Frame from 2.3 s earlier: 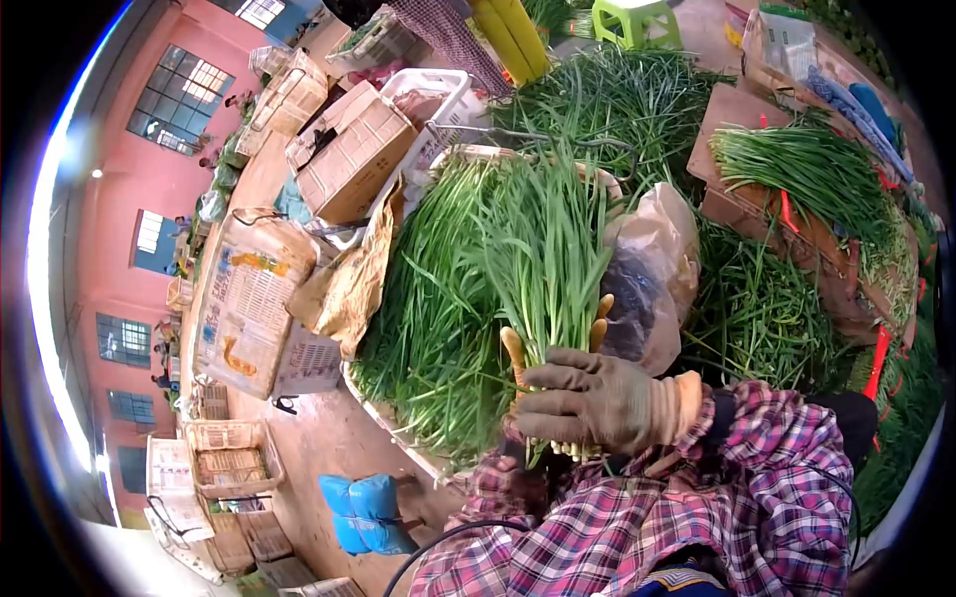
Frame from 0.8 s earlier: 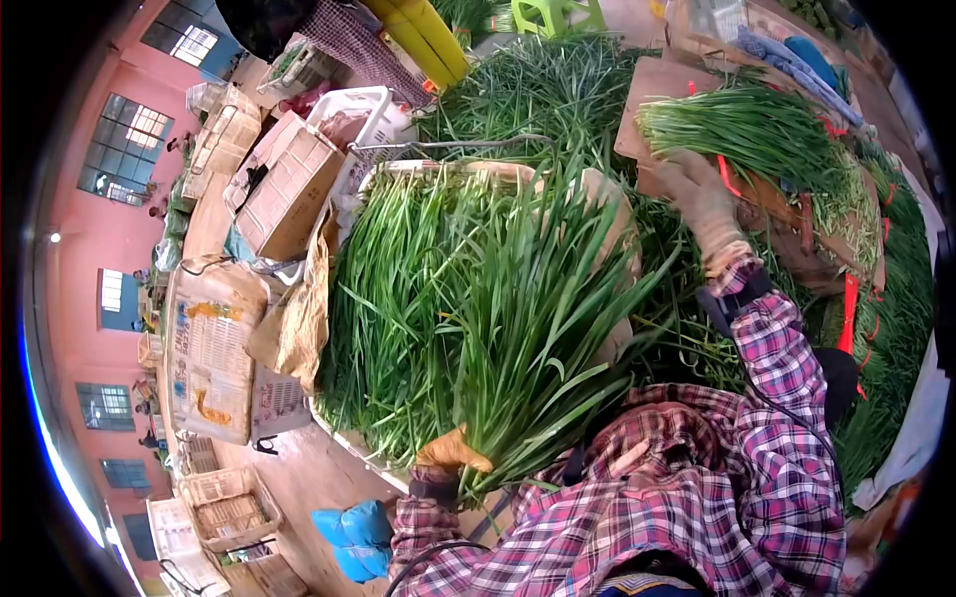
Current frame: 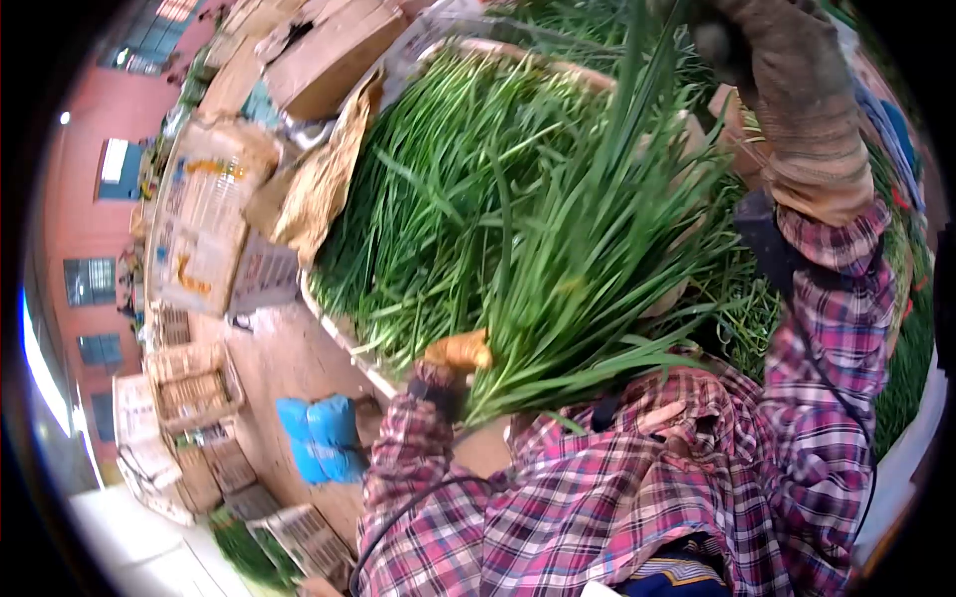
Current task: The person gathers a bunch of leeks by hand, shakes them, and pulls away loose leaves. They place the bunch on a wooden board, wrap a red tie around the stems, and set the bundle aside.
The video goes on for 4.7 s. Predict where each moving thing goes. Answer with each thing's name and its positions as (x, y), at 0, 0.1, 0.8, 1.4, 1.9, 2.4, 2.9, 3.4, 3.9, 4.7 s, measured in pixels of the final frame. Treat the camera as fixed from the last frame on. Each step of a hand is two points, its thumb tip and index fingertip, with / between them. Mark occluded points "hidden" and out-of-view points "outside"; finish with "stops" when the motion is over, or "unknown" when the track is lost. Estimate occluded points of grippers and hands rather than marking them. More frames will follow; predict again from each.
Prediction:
bunch of green leeks: (575, 291) (558, 296) (582, 276) (627, 260) (607, 261) (598, 268) (602, 270) (603, 264) (603, 268) (634, 263)
left hand: (490, 353)/(511, 328) (495, 354)/(522, 326) (491, 359)/(530, 324) (496, 363)/(517, 337) (510, 361)/(525, 336) (487, 336)/(530, 324) (531, 415)/(543, 332) (547, 407)/(539, 332) (538, 404)/(538, 344) (543, 408)/(543, 331)
right hand: outside/(652, 8) outside unknown

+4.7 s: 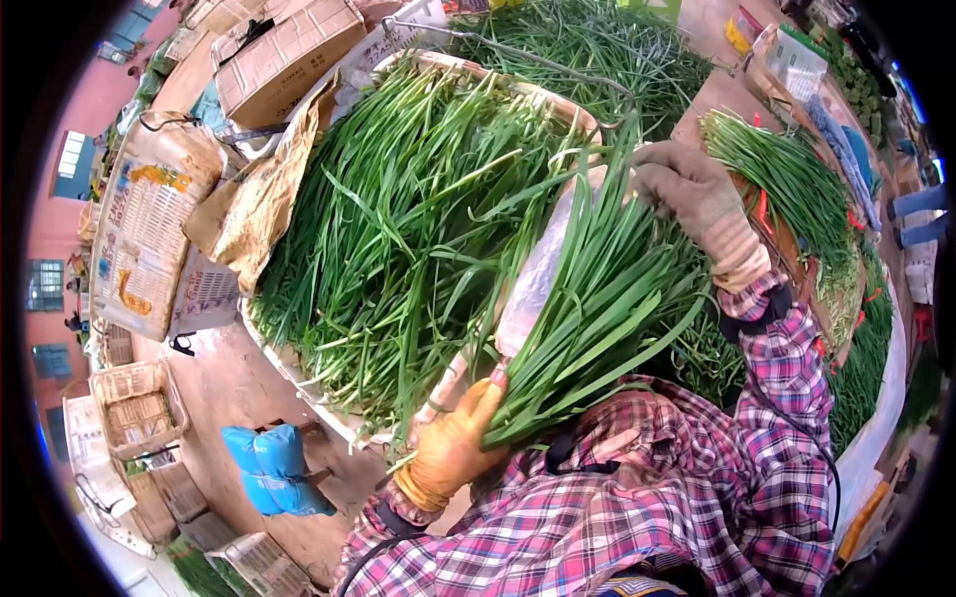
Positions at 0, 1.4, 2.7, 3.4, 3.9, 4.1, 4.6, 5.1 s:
bunch of green leeks: (597, 306) (572, 303) (530, 328) (608, 312) (760, 303) (825, 288) (912, 278) (914, 266)
left hand: (504, 446)/(501, 371) (499, 443)/(466, 350) (454, 461)/(482, 413) (535, 455)/(577, 399) (645, 444)/(663, 373) (692, 412)/(717, 349) (848, 319)/(852, 275) (856, 332)/(868, 337)
right hand: (638, 177)/(629, 165) outside/(716, 7) (598, 406)/(577, 370) (741, 387)/(661, 320) (827, 272)/(781, 241) (887, 287)/(860, 242) (935, 318)/(935, 266) (898, 340)/(917, 267)

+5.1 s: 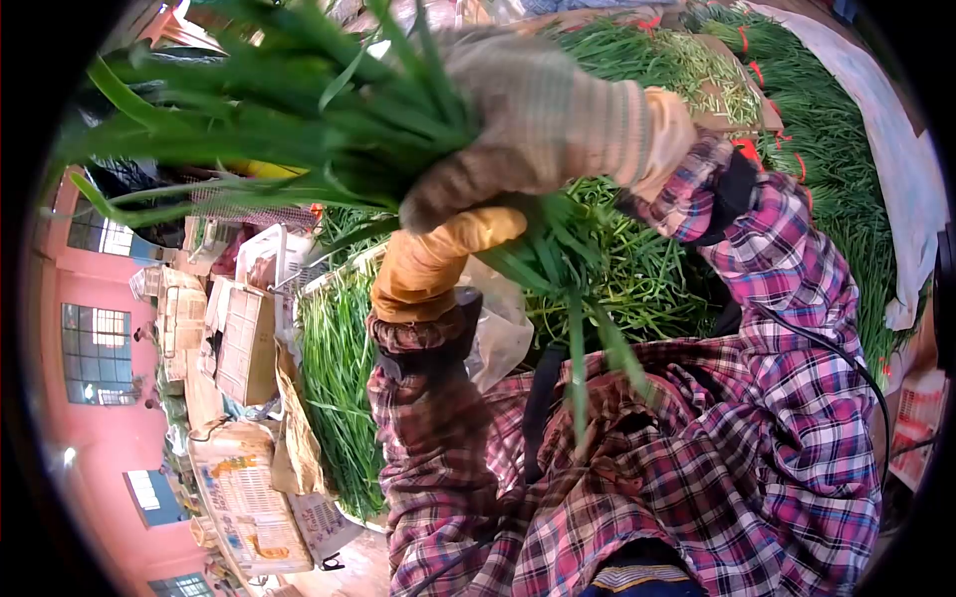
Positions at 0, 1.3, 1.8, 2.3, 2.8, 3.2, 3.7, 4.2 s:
bunch of green leeks: (381, 142) (379, 214) (398, 223) (390, 274) (393, 278) (399, 253) (411, 226) (415, 237)
left hand: (511, 204)/(525, 184) (225, 201)/(248, 195) (252, 199)/(279, 193) (202, 274)/(230, 285) (211, 217)/(233, 218) (236, 227)/(261, 225) (246, 230)/(264, 217) (256, 258)/(275, 252)
right hand: (421, 211)/(396, 121) (640, 317)/(640, 300) (510, 200)/(516, 144) (668, 198)/(667, 203) (521, 315)/(477, 281) (595, 236)/(584, 231) (604, 236)/(606, 201) (523, 211)/(502, 193)

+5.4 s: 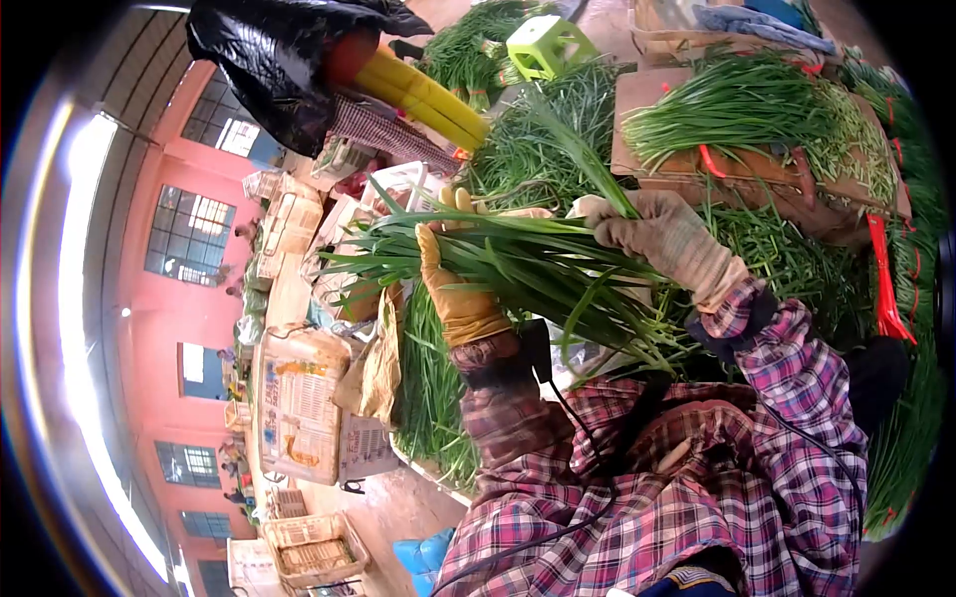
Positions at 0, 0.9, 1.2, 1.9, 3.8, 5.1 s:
bunch of green leeks: (530, 269) (545, 290) (542, 298) (548, 318) (584, 313) (565, 313)
left hand: (410, 229)/(430, 201) (420, 280)/(435, 266) (421, 309)/(437, 298) (439, 353)/(447, 336) (507, 345)/(514, 332) (484, 349)/(485, 335)
right hand: (604, 230)/(594, 219) (657, 272)/(658, 271) (715, 235)/(707, 229) (699, 227)/(689, 222) (729, 260)/(727, 256) (631, 321)/(635, 312)

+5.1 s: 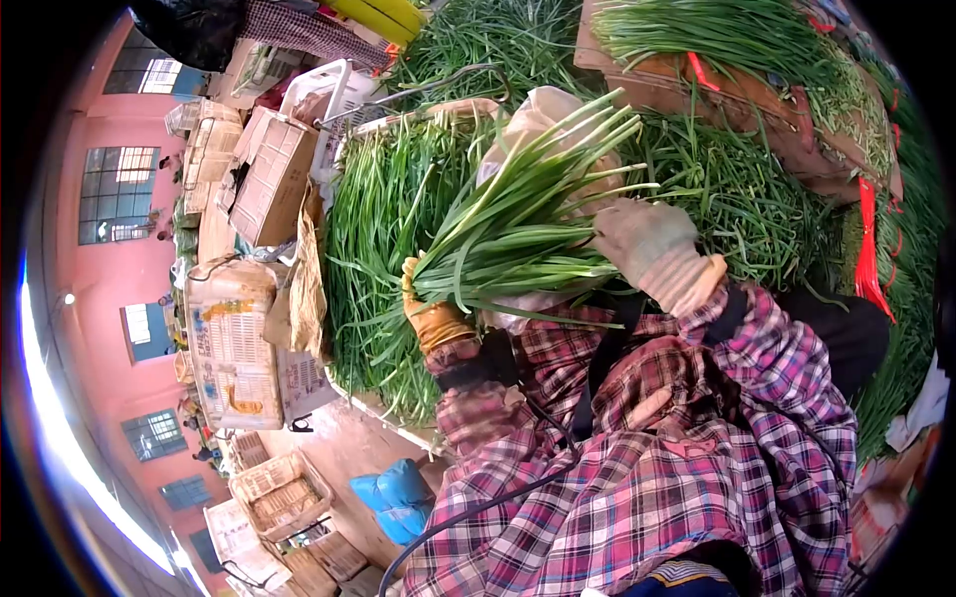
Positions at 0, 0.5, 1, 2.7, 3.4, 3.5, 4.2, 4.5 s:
bunch of green leeks: (515, 224) (511, 230) (522, 229) (518, 227) (524, 228) (526, 227) (526, 230) (512, 244)
left hand: (416, 267)/(417, 250) (425, 273)/(412, 255) (412, 272)/(414, 249) (431, 271)/(419, 253) (421, 267)/(421, 251) (428, 267)/(422, 251) (447, 271)/(438, 252) (412, 271)/(427, 256)
right hand: (605, 241)/(609, 229) (568, 249)/(564, 194) (712, 141)/(691, 129) (596, 268)/(581, 238) (727, 218)/(714, 212) (750, 194)/(745, 183) (735, 194)/(732, 177) (659, 261)/(634, 248)

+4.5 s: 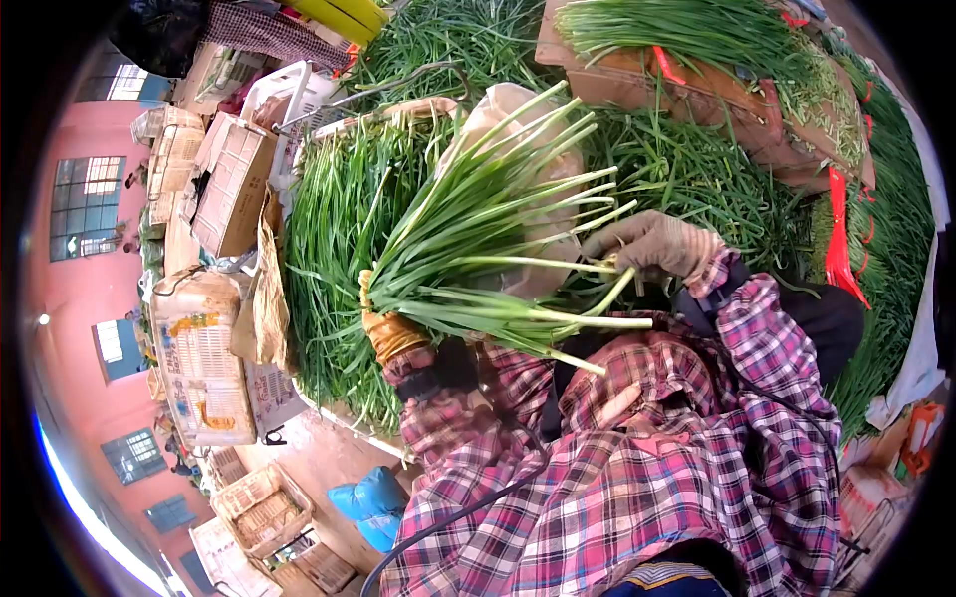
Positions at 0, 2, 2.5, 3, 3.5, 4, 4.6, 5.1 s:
bunch of green leeks: (471, 246) (467, 232) (472, 225) (463, 222) (448, 238) (445, 243) (413, 266) (400, 284)
left hand: (372, 277)/(386, 261) (364, 269)/(364, 257) (375, 272)/(384, 259) (352, 275)/(356, 256) (320, 277)/(319, 270) (326, 272)/(326, 266) (282, 277)/(278, 264) (294, 275)/(295, 260)
right hand: (622, 259)/(596, 246) (607, 209)/(579, 194) (657, 222)/(654, 227) (552, 301)/(555, 292) (615, 217)/(602, 193) (588, 226)/(578, 218) (515, 189)/(511, 136) (533, 324)/(521, 230)

